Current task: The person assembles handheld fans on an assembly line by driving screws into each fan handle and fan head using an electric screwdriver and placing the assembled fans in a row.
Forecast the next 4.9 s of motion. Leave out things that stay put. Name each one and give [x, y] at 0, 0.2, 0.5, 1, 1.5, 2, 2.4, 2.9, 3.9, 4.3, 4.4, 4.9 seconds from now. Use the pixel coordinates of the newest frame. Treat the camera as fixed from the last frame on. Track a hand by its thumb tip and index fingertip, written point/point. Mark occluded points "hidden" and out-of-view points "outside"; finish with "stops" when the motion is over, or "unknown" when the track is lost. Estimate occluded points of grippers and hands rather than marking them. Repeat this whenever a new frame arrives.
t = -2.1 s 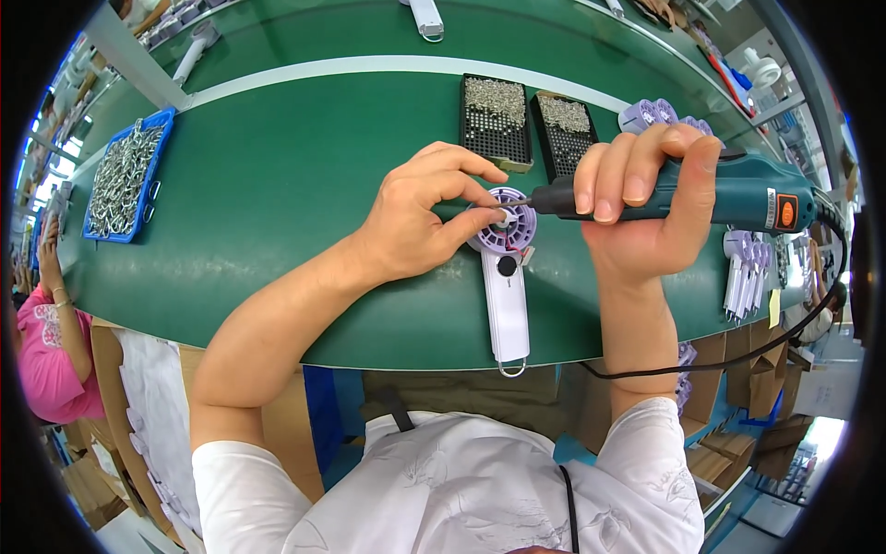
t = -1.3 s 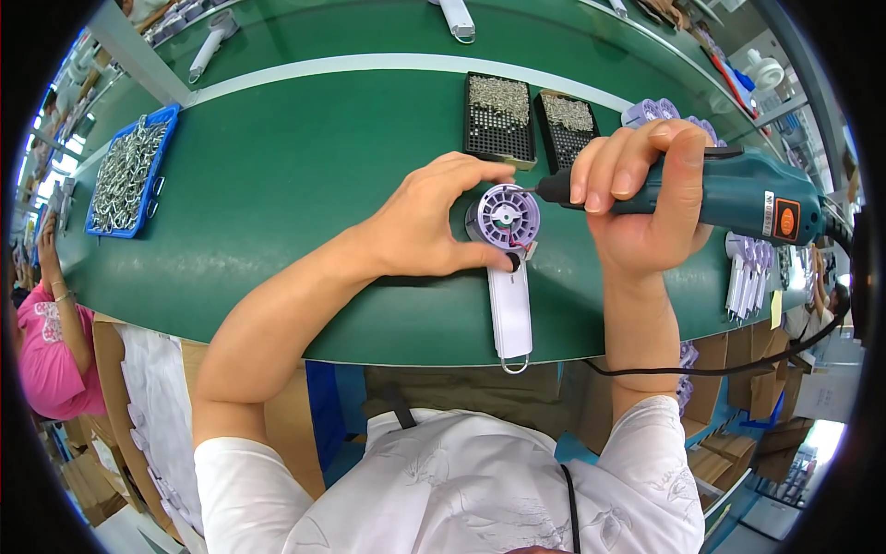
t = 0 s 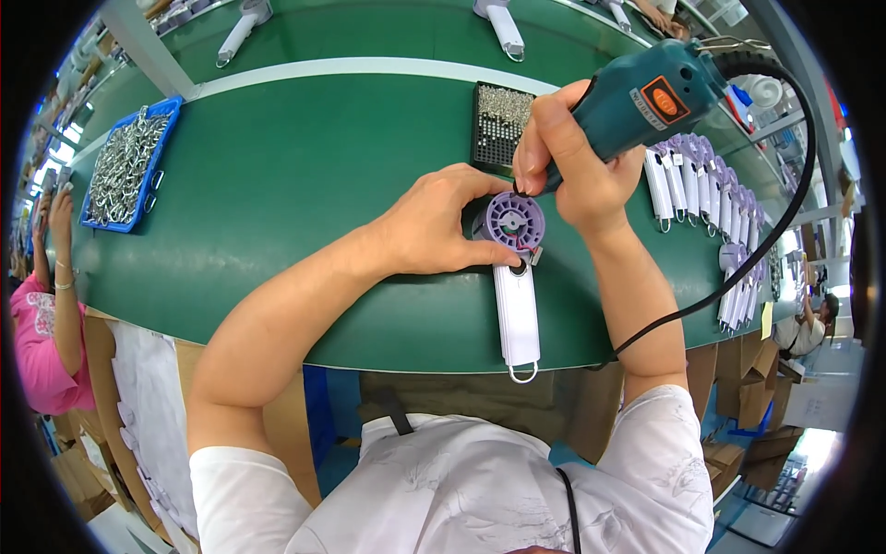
teal electric screwdriver: [620, 111] [630, 96] [630, 79] [619, 79] [614, 81] [606, 62] [628, 75] [659, 104] [607, 110] [637, 116] [494, 229] [627, 309]
white and purple handheld fan: [516, 280] [515, 280] [516, 277] [517, 278] [515, 277] [519, 278] [507, 265] [498, 254] [499, 257] [505, 255] [519, 260] [630, 296]
left hand: [510, 265]/[502, 190] [511, 265]/[507, 193] [508, 265]/[510, 194] [505, 265]/[510, 194] [506, 265]/[510, 195] [508, 263]/[511, 194] [493, 249]/[492, 183] [483, 239]/[475, 172] [487, 237]/[480, 173] [481, 226]/[481, 171] [476, 220]/[470, 167] [467, 220]/[471, 163]
right hand: [538, 102]/[539, 114] [577, 80]/[564, 87] [595, 41]/[583, 50] [581, 45]/[574, 54] [571, 54]/[564, 59] [565, 36]/[560, 52] [595, 41]/[586, 50] [634, 46]/[608, 67] [530, 121]/[534, 135] [553, 191]/[550, 162] [499, 262]/[524, 224] [621, 327]/[637, 313]

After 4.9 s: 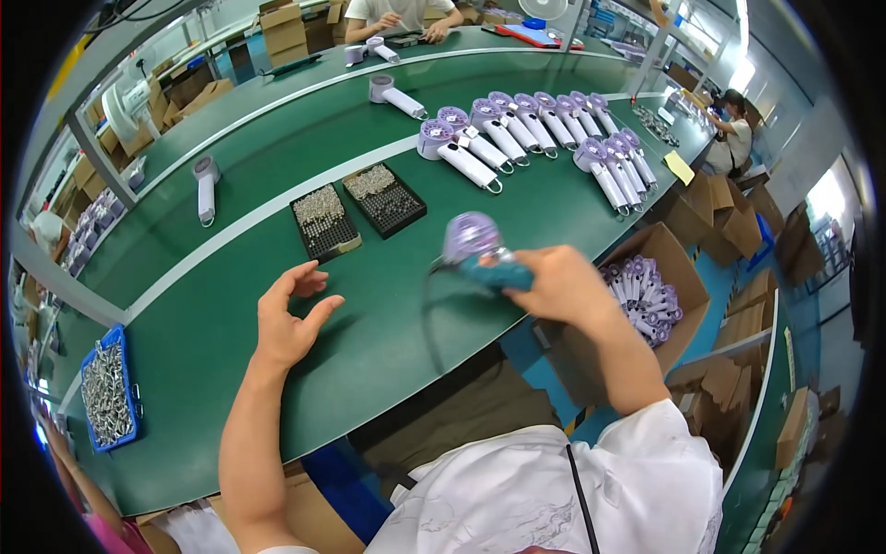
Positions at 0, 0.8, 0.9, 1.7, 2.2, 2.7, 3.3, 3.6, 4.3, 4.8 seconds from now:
teal electric screwdriver: [505, 273] [521, 247] [517, 248] [517, 254] [484, 162] [315, 142] [314, 148] [311, 149] [311, 153] [288, 187]
white and purple handheld fan: [496, 263] [587, 182] stops
white and purple handheld fan: [206, 187] [206, 187] [206, 187] [217, 161] [237, 268] [255, 270] stops
left hand: [336, 303]/[313, 264] [242, 206]/[229, 214] [234, 203]/[221, 213] [239, 171]/[241, 182] [299, 267]/[301, 280] [302, 277]/[306, 288] unknown
right hand: [511, 289]/[517, 269] [531, 255]/[529, 224] [531, 257]/[528, 225] [538, 260]/[529, 227] [436, 187]/[440, 173] [273, 153]/[277, 158] [276, 158]/[280, 162] [274, 165]/[281, 171] [281, 144]/[273, 160] [257, 199]/[249, 216]

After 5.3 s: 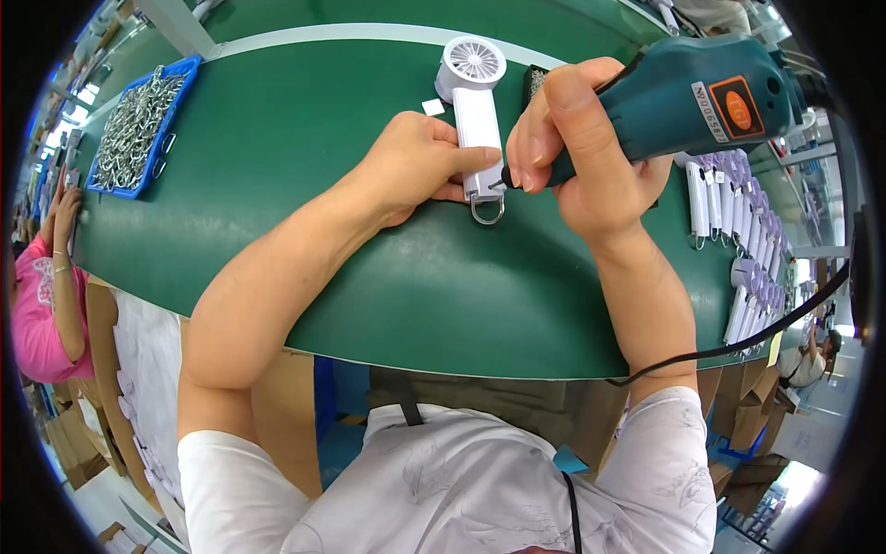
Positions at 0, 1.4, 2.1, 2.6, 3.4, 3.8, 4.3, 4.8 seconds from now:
teal electric screwdriver: [662, 111] [526, 119] [586, 74] [683, 75] [662, 68] [648, 59] [656, 60] [723, 112]
white and purple handheld fan: [476, 122] [466, 224] [481, 241] [515, 260] stops
left hand: [496, 154]/[481, 167] [462, 280]/[436, 238] [466, 205]/[497, 138] [498, 230]/[523, 158] [501, 233]/[528, 160] stops
right hand: [566, 79]/[552, 114] [501, 148]/[517, 153] [550, 99]/[566, 109] [653, 25]/[632, 42] [624, 20]/[609, 36] [600, 11]/[589, 36] [615, 13]/[604, 34] [771, 49]/[737, 46]

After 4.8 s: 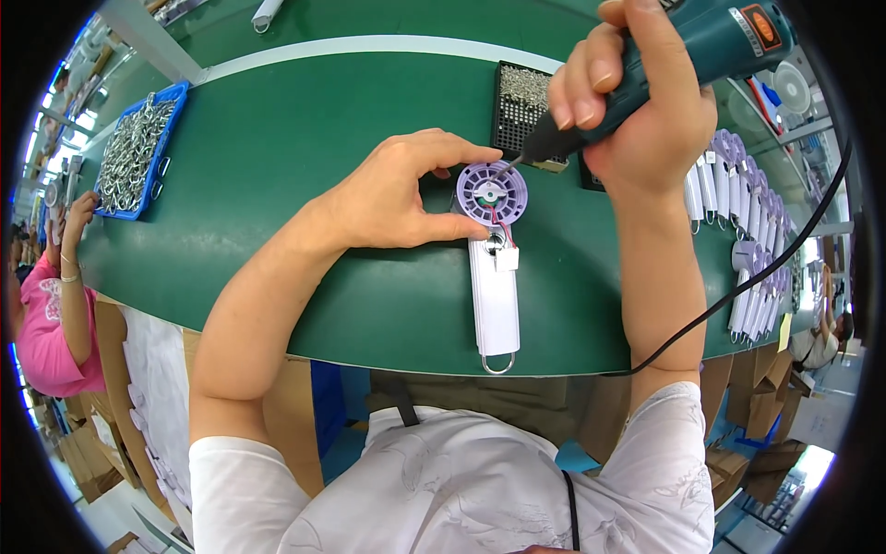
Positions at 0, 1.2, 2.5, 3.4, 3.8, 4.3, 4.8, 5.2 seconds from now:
teal electric screwdriver: [664, 69] [534, 72] [736, 163] [751, 169] [728, 154] [681, 126] [641, 78] [652, 42]
white and purple handheld fan: [493, 260] [494, 270] [498, 266] [512, 269] [524, 266] stops
left hand: [478, 234]/[496, 155] [477, 227]/[483, 98] [482, 239]/[509, 162] [497, 244]/[515, 166] [509, 242]/[516, 168] [517, 248]/[513, 171] [515, 247]/[509, 172] [517, 250]/[519, 174]
right hand: outside [415, 125]/[442, 129] [715, 119]/[702, 119] [749, 119]/[734, 123] [696, 82]/[674, 82] [625, 71]/[607, 76] [536, 64]/[538, 77] outside/[589, 5]

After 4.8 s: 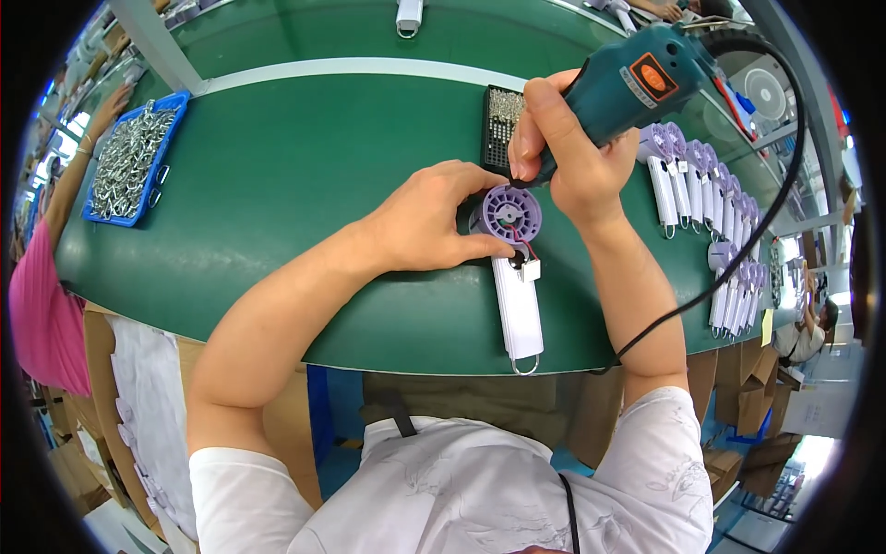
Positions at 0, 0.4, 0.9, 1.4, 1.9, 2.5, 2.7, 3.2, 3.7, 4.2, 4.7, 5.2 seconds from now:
teal electric screwdriver: [616, 100] [626, 66] [585, 66] [572, 63] [667, 98] [639, 99] [608, 104] [619, 107] [500, 252] [658, 312] [671, 301] [634, 324]
white and purple handheld fan: [516, 274] [515, 276] [514, 273] [513, 273] [503, 260] [504, 260] [503, 262] [505, 262] [511, 263] [665, 301] [709, 284] [709, 284]
white and purple handheld fan: [410, 11] [410, 11] [410, 11] [410, 11] [410, 11] [410, 11] [410, 11] [410, 11] [410, 11] [410, 11] [410, 11] [581, 42]
left hand: [505, 255]/[497, 187] [506, 258]/[507, 188] [502, 256]/[505, 187] [500, 253]/[503, 186] [483, 238]/[466, 178] [486, 240]/[469, 181] [485, 243]/[467, 183] [488, 240]/[471, 184] [478, 227]/[460, 178] [479, 216]/[477, 173] [501, 100]/[476, 103] [577, 59]/[543, 55]
right hand: [530, 90]/[529, 101] [586, 30]/[572, 35] [535, 37]/[534, 49] [515, 42]/[517, 55] [656, 58]/[619, 58] [583, 74]/[570, 92] [527, 118]/[530, 131] [542, 129]/[544, 137] [503, 278]/[517, 215] [651, 329]/[668, 313] [666, 320]/[690, 304] [634, 345]/[662, 315]

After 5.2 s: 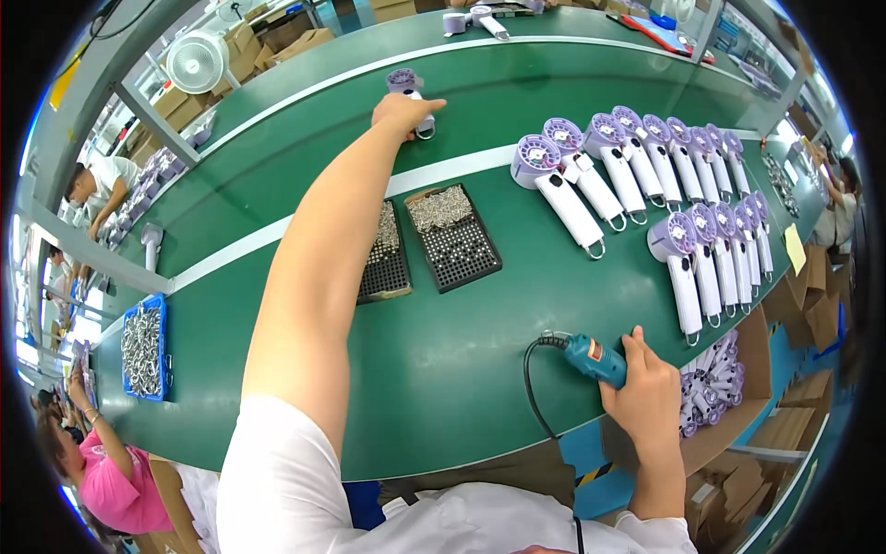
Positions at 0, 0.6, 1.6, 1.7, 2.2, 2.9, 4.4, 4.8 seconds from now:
teal electric screwdriver: [601, 361] [609, 335] [368, 166] [369, 169] [361, 175] [342, 171] [288, 320] [304, 297]
white and purple handheld fan: [413, 102] [309, 157] [354, 253] [356, 254] [356, 254] [351, 253] [354, 240] [348, 243]
left hand: [444, 107]/[414, 123] [282, 193]/[316, 179] [326, 308]/[338, 299] [327, 309]/[340, 301] [327, 311]/[340, 302] [327, 307]/[339, 300] stops
right hand: [611, 381]/[632, 338] [620, 353]/[632, 321] [322, 163]/[332, 169] [320, 161]/[329, 169] [313, 166]/[329, 184] [294, 182]/[313, 201] [253, 325]/[277, 327] [270, 306]/[263, 301]

